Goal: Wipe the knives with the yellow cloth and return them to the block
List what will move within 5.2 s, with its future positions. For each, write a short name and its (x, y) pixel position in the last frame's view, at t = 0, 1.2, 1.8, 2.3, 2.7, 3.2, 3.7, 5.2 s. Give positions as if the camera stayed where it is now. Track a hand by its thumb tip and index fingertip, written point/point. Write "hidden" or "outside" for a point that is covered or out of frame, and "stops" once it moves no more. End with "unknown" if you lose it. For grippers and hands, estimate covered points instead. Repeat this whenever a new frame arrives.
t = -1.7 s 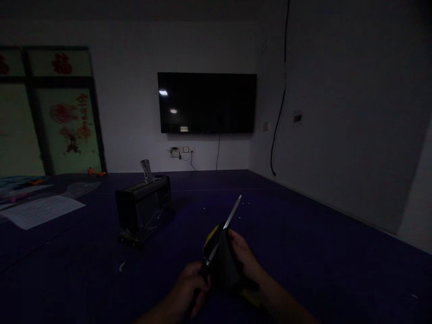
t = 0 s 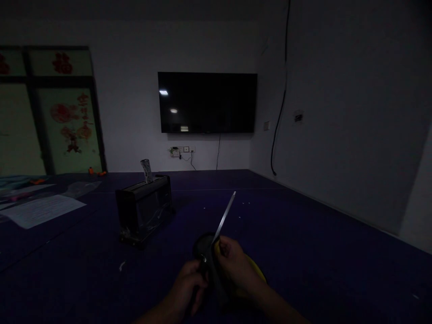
right hand: (206, 251)/(205, 251) (210, 258)/(208, 254) (207, 257)/(207, 251) (211, 259)/(208, 247) stops

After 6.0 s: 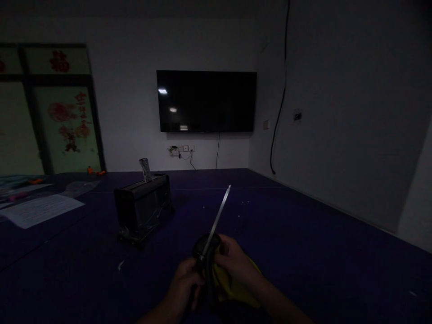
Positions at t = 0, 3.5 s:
right hand: (209, 257)/(205, 248) (218, 269)/(210, 268)

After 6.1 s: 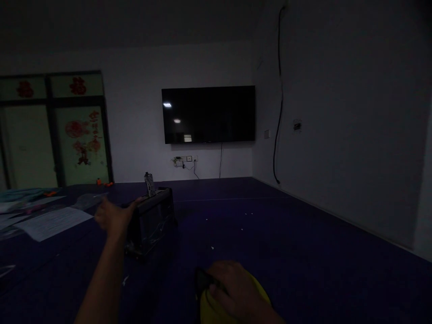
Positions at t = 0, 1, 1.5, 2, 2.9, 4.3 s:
black-handled knife: (147, 179) (147, 179) (153, 173) (160, 165) (215, 161) hidden
yellow and grey cloth: (229, 299) (223, 305) (224, 304) (229, 302) stops
black knife block: (151, 221) hidden hidden (162, 212) (219, 226) hidden
right hand: (212, 289)/(208, 286) (204, 284)/(202, 288) (205, 281)/(204, 288) (215, 236)/(220, 217) (248, 229)/(241, 203) unknown

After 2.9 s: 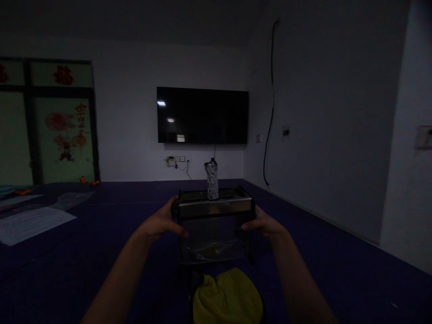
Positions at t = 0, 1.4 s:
left hand: (186, 237)/(191, 198) (191, 219)/(193, 204)

